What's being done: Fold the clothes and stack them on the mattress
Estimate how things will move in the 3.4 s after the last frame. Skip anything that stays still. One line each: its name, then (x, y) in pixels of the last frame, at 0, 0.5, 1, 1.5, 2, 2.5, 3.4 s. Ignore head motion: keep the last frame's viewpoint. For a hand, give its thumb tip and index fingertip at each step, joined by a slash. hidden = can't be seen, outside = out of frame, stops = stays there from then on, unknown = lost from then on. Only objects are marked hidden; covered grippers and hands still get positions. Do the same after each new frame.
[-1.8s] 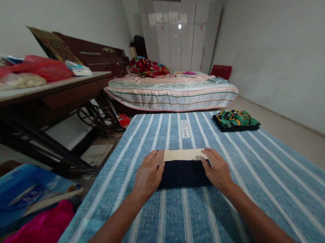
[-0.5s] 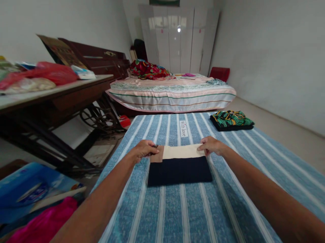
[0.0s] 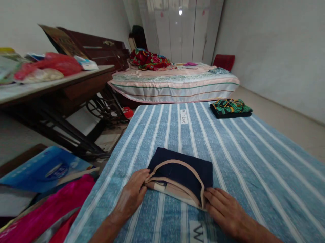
navy shirt with tan trim: (179, 176) (180, 177) (182, 180) (184, 182) (169, 203) (173, 199) (174, 197)
left hand: (145, 183)/(151, 174) (146, 200)/(145, 192) (166, 198)/(169, 194) (175, 184)/(171, 186) (165, 184)/(174, 171) (168, 176)/(171, 170) (171, 207)/(165, 184)
right hand: (213, 208)/(204, 208) (221, 187)/(217, 184) (181, 153)/(184, 155) (176, 161)/(184, 160) (192, 207)/(189, 204) unknown

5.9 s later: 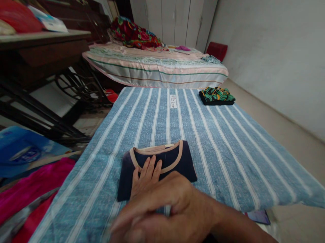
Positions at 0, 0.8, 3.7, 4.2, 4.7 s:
navy shirt with tan trim: (158, 167) (157, 169) (161, 152) (204, 103) (219, 83)

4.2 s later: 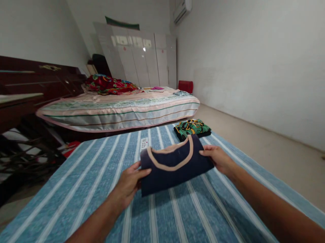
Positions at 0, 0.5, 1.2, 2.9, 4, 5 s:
navy shirt with tan trim: (175, 164) (193, 120) (190, 125) (195, 128) stops
left hand: (154, 169)/(151, 160) (182, 123)/(180, 121) (177, 140)/(176, 140) unknown
right hand: (199, 153)/(200, 152) (206, 116)/(208, 115) (199, 124)/(198, 123) outside unknown

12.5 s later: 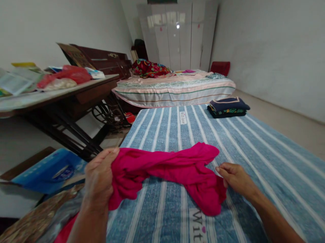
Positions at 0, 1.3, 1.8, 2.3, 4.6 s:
bright pink T-shirt: (165, 170) (168, 156) (173, 166) (166, 177) (157, 137)
left hand: (121, 152)/(118, 150) (102, 165)/(100, 164) (145, 168)/(131, 146) (140, 186)/(141, 177) (144, 110)/(139, 106)
right hand: (216, 168)/(222, 180) (206, 107)/(203, 107) (175, 138)/(170, 141) (201, 184)/(200, 178) unknown

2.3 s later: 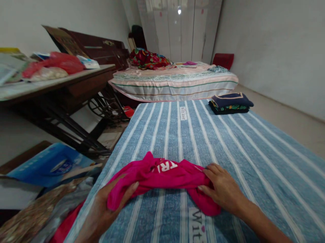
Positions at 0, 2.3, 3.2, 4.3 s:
bright pink T-shirt: (165, 177) (156, 133) (158, 137) (175, 137)
left hand: (138, 186)/(139, 177) (142, 105)/(136, 100) (139, 152)/(139, 152) (143, 155)/(144, 152)

